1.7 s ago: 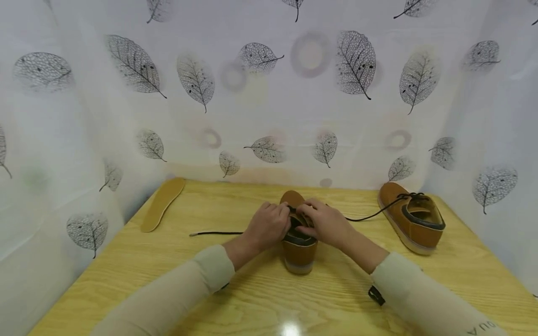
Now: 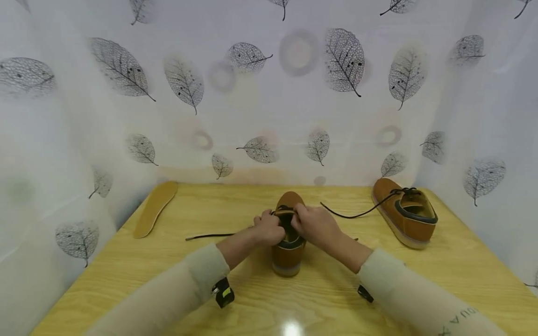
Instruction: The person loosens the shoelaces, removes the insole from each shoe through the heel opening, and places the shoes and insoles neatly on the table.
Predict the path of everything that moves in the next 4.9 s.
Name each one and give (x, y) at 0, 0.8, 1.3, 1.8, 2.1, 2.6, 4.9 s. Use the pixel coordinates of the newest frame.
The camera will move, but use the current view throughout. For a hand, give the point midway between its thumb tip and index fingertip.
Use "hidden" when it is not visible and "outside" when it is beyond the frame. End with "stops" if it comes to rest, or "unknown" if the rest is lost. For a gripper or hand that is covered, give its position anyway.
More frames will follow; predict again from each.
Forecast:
left hand: (280, 235) (282, 236) (281, 235) (282, 238) (284, 237) (282, 235) (302, 234)

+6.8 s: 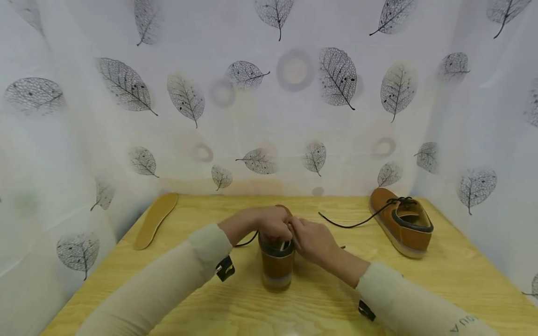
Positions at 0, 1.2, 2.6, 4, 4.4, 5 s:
yellow insole with white underside: hidden hidden (273, 242) (260, 209) (241, 163) (216, 176)
left hand: (283, 237) (273, 248) (272, 239) (240, 190) (225, 170) (209, 175)
right hand: (288, 227) (286, 234) (273, 232) (277, 227) stops

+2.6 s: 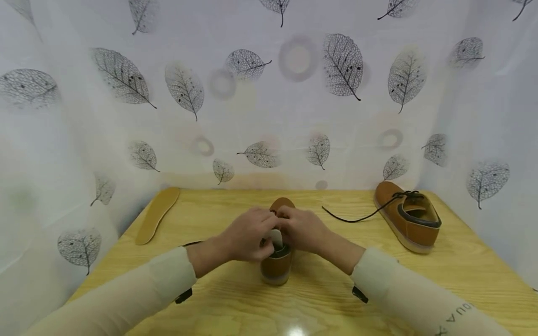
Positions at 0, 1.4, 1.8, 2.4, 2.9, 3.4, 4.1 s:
brown leather shoe with black laces: (277, 246) (277, 244) (276, 244) (277, 243) (281, 243) (301, 207) hidden
yellow insole with white underside: (275, 239) (262, 206) (241, 158) (216, 171) (205, 181) (199, 189) hidden
left hand: (275, 235) (241, 186) (224, 166) (208, 170) (199, 182) (195, 189) unknown
right hand: (275, 228) (279, 223) (281, 223) (281, 225) (292, 223) (314, 193) unknown

